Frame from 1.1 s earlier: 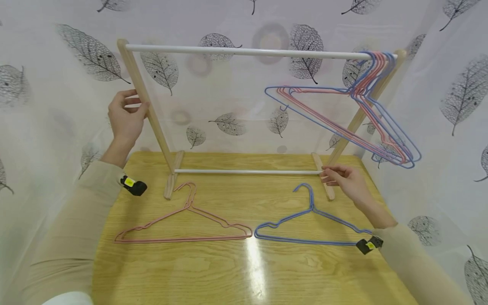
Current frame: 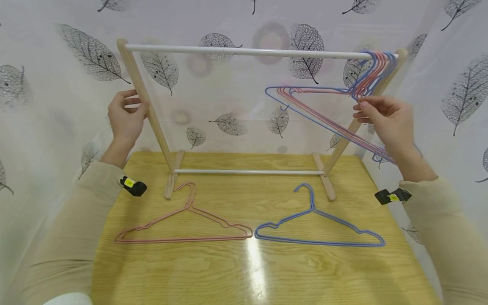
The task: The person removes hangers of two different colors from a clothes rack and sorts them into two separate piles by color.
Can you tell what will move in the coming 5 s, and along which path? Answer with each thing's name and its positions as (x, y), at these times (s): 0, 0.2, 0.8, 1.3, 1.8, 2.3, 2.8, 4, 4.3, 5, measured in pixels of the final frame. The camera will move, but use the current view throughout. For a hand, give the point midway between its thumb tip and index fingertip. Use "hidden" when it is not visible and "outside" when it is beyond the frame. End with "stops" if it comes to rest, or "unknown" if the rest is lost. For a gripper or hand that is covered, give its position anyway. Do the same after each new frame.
blue hanger with small hooks: (345, 111) (345, 111) (345, 111) (344, 111) (337, 111) (332, 110) (337, 106) (328, 141) (322, 156) (310, 192)
right hand: (359, 102) (365, 92) (368, 87) (358, 92) (346, 90) (341, 87) (351, 80) (342, 118) (332, 134) (313, 173)

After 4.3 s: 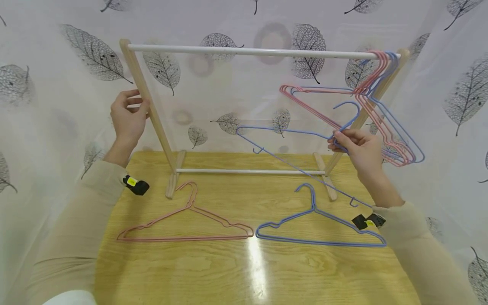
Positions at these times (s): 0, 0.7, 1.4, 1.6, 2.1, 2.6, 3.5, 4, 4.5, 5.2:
blue hanger with small hooks: (324, 156) (312, 192) (321, 213) (321, 215) (322, 219) (320, 221) stops
right hand: (334, 134) (315, 173) (321, 195) (322, 197) (323, 199) (320, 199) (336, 169) (350, 136) (362, 102) (365, 88)

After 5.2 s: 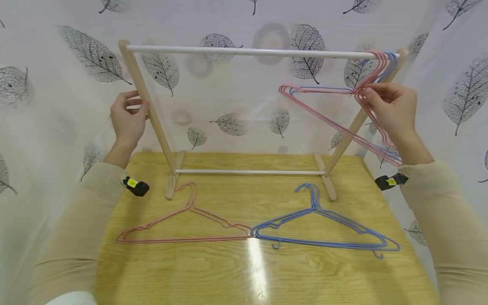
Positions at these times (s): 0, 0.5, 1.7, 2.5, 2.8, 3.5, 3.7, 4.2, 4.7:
pink wire hanger: (348, 111) (344, 110) (327, 110) (329, 103) (317, 112) (266, 152) (254, 163) (230, 185) (205, 202)
right hand: (364, 88) (360, 91) (331, 92) (335, 78) (327, 87) (272, 133) (260, 144) (230, 164) (204, 182)

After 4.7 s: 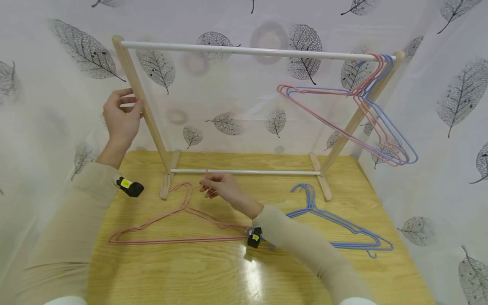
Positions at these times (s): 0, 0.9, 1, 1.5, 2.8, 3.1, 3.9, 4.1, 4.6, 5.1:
pink wire hanger: (201, 202) (182, 218) (182, 218) (184, 221) stops
right hand: (200, 182) (177, 200) (179, 200) (183, 198) (236, 169) (263, 156) (327, 117) (346, 106) (368, 88) (361, 92)

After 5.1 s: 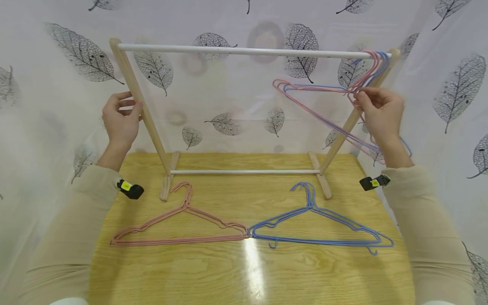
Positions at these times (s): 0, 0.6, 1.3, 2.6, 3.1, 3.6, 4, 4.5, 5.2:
pink wire hanger: (341, 109) (327, 108) (323, 110) (289, 145) (254, 172) (231, 191) (214, 204) (191, 219) (184, 223)
right hand: (358, 90) (339, 89) (331, 85) (294, 122) (258, 154) (233, 175) (215, 187) (193, 200) (183, 204)

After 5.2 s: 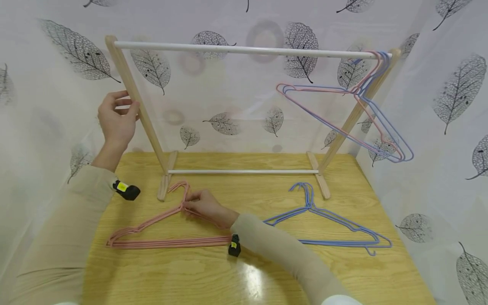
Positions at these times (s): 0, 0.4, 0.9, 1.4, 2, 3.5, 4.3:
right hand: (180, 204) (191, 196) (207, 181) (242, 167) (293, 139) (367, 99) (362, 100)

